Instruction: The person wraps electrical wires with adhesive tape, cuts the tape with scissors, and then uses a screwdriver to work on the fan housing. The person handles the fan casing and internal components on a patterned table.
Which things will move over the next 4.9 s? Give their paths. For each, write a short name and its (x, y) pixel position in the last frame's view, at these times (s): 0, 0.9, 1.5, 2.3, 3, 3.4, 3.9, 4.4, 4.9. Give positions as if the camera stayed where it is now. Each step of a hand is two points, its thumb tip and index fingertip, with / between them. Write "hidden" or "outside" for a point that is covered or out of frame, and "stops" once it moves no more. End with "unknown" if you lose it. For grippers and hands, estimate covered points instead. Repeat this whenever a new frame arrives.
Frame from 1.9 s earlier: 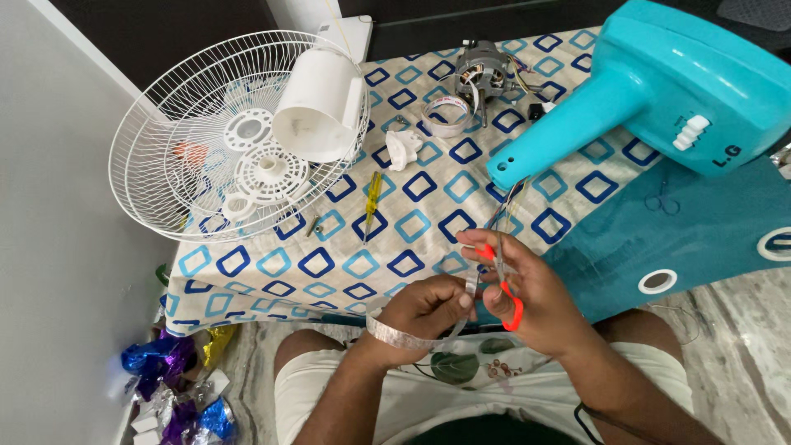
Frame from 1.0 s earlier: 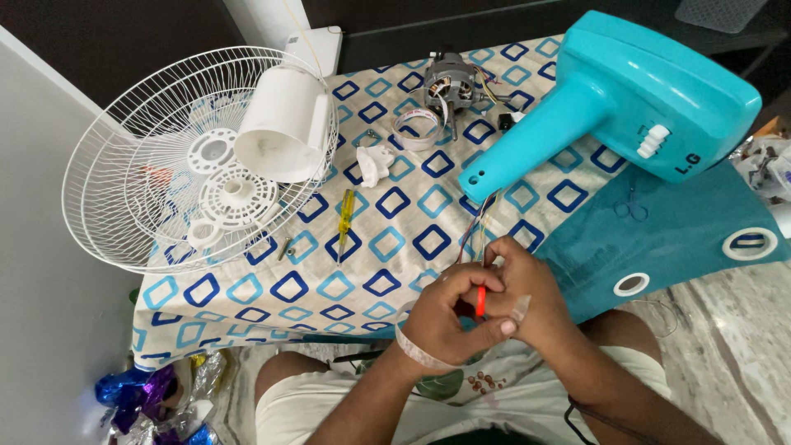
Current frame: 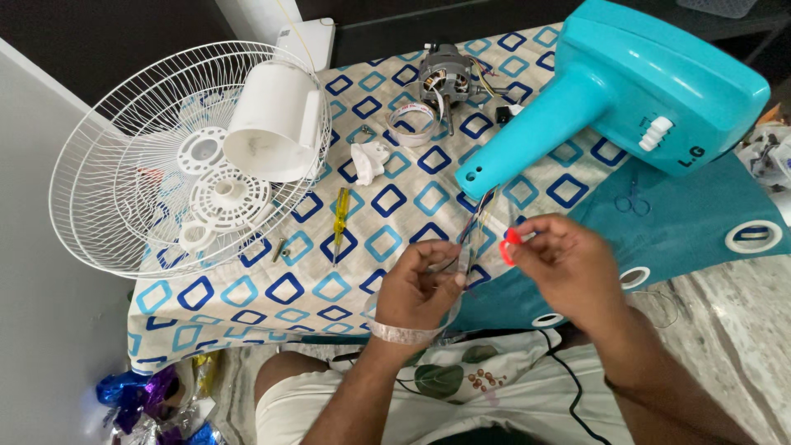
red-handled scissors: (513, 244) (554, 207) stops
strip of clear adhesive tape: (408, 335) (464, 298) (497, 326) (496, 326) (445, 272) (452, 280) (453, 280) (459, 287) (450, 281)
bundle of thin electrical wires: (471, 229) (471, 229) (474, 216) (460, 210) (461, 212) (459, 213) (458, 212) (462, 215) (465, 217)
left hand: (461, 279)/(451, 251) (474, 278)/(473, 282) (486, 243)/(458, 219) (447, 227)/(446, 227) (445, 220)/(447, 224) (441, 224)/(441, 209) (442, 223)/(448, 218) (448, 232)/(450, 229) (448, 230)/(448, 234)
right hand: (512, 250)/(514, 236) (554, 218)/(540, 222) (526, 257)/(524, 250) (518, 245)/(516, 245) (460, 229)/(463, 230) (456, 226)/(457, 226) (454, 221)/(452, 226) (455, 224)/(457, 228) (457, 227)/(456, 232)

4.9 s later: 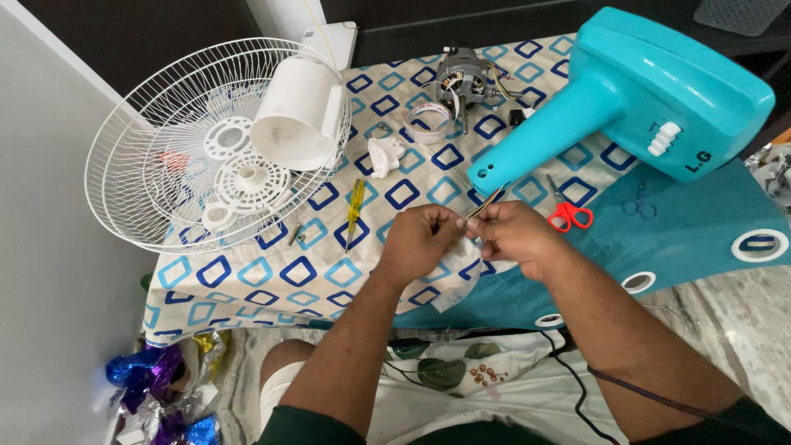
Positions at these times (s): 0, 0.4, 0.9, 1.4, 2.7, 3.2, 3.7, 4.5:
strip of clear adhesive tape: (460, 274) (463, 283) (464, 280) (470, 288) (442, 182) (456, 184) (470, 227) (455, 216)
right hand: (469, 223)/(467, 228) (470, 226)/(471, 232) (472, 222)/(470, 226) (472, 225)/(469, 229) (485, 209)/(476, 212) (469, 204)/(471, 217) (469, 209)/(471, 210) (466, 211)/(468, 229)

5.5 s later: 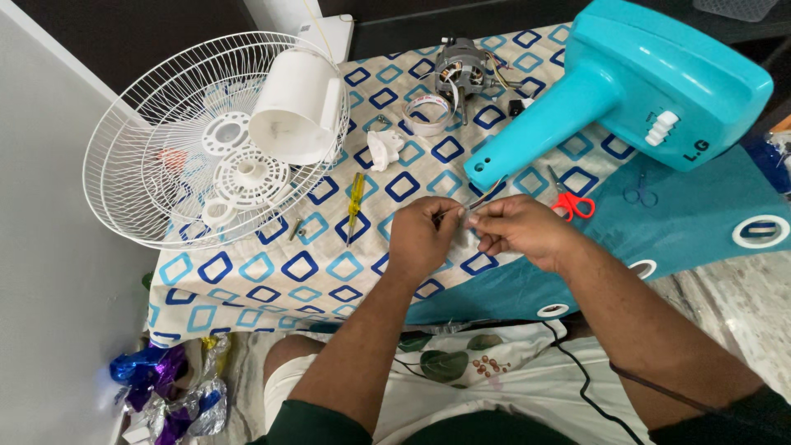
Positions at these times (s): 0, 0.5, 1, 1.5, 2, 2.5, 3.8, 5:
strip of clear adhesive tape: (467, 232) (467, 231) (467, 237) (496, 274) (519, 286) (472, 204) (480, 170) (445, 178)
bundle of thin electrical wires: (476, 203) (473, 202) (472, 201) (472, 198) (474, 203) (465, 210) (462, 211) (473, 218)
right hand: (474, 219)/(470, 227) (476, 222)/(478, 235) (476, 229)/(486, 242) (503, 196)/(498, 217) (469, 242)/(482, 240) (500, 147)/(450, 194) (468, 198)/(501, 166) (472, 213)/(473, 221)

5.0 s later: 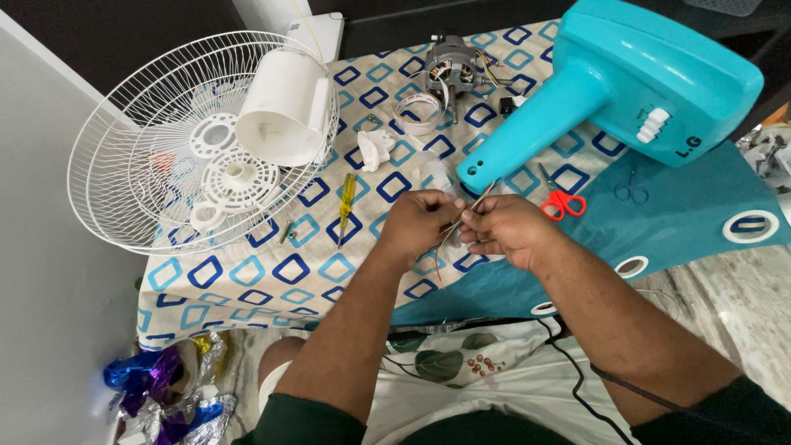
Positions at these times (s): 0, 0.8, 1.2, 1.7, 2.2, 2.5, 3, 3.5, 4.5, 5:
red-handled scissors: (559, 199) (559, 199) (559, 199) (555, 201) (512, 200) (482, 179) (504, 188) (485, 194) (512, 186) (544, 213)
strip of clear adhesive tape: (436, 177) (438, 182) (433, 179) (432, 174) (433, 174) (430, 174) (432, 174) (435, 177) (418, 164) (420, 163)
left hand: (463, 201)/(464, 211) (454, 192)/(458, 213) (457, 206)/(457, 211) (455, 210)/(454, 198) (448, 197)/(454, 194) (445, 199)/(450, 193) (447, 204)/(452, 193) (448, 211)/(451, 198) (434, 192)/(434, 185) (471, 211)/(436, 188)
right hand: (464, 211)/(465, 219) (467, 210)/(465, 218) (528, 196)/(540, 194) (567, 216)/(572, 194) (525, 210)/(510, 191) (487, 193)/(475, 172) (525, 211)/(517, 174) (507, 218)/(493, 188) (525, 199)/(524, 180) (550, 227)/(553, 211)

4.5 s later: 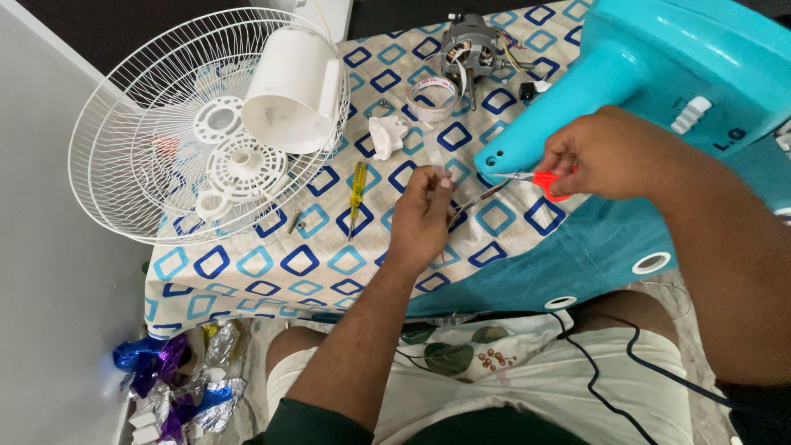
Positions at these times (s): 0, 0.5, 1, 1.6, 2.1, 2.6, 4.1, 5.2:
red-handled scissors: (539, 182) (569, 209) (571, 209) (568, 215) (590, 210) stops
strip of clear adhesive tape: (435, 155) (437, 154) (440, 150) (447, 153) (447, 154) (455, 172) (454, 185) (462, 176)
bundle of thin electrical wires: (472, 204) (491, 201) (487, 203) (496, 210) (491, 218) (487, 222) (479, 218) (489, 213)
left hand: (451, 185)/(451, 177) (491, 206)/(453, 180) (476, 205)/(454, 182) (482, 229)/(452, 190) (482, 227)/(453, 192) (484, 221)/(452, 193) (462, 229)/(435, 213) (479, 224)/(451, 199)
right hand: (549, 194)/(548, 173) (572, 223)/(576, 206) (573, 220)/(573, 206) (581, 217)/(569, 208) (494, 202)/(497, 222) (492, 207)/(493, 217) (493, 197)/(494, 211) (496, 192)/(499, 207)

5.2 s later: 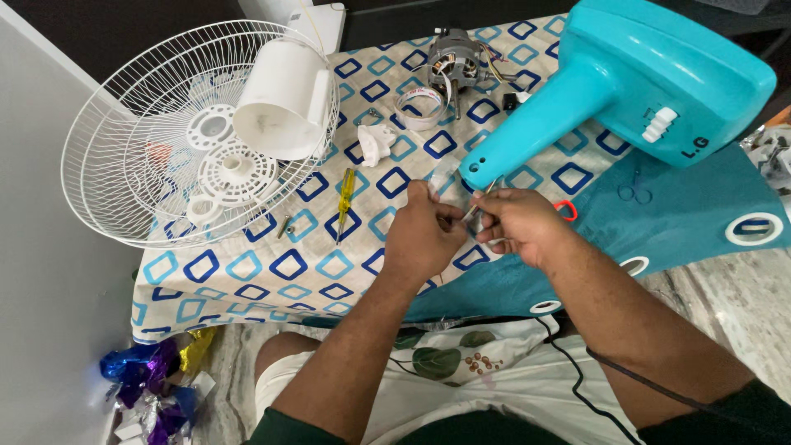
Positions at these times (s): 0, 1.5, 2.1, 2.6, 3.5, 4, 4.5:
strip of clear adhesive tape: (444, 178) (434, 185) (431, 182) (434, 180) (433, 179) (431, 181) (415, 188)
bundle of thin electrical wires: (471, 214) (467, 217) (468, 216) (470, 217) (468, 218) (470, 221) (449, 221)
left hand: (460, 224)/(433, 200) (452, 229)/(426, 215) (462, 229)/(430, 208) (464, 228)/(433, 209) (464, 224)/(434, 211) (463, 229)/(432, 210) (425, 207)/(410, 215)
right hand: (477, 195)/(481, 209) (480, 190)/(486, 213) (462, 217)/(470, 227) (467, 205)/(472, 221) (472, 201)/(474, 213) (473, 199)/(477, 217) (484, 199)/(476, 216)

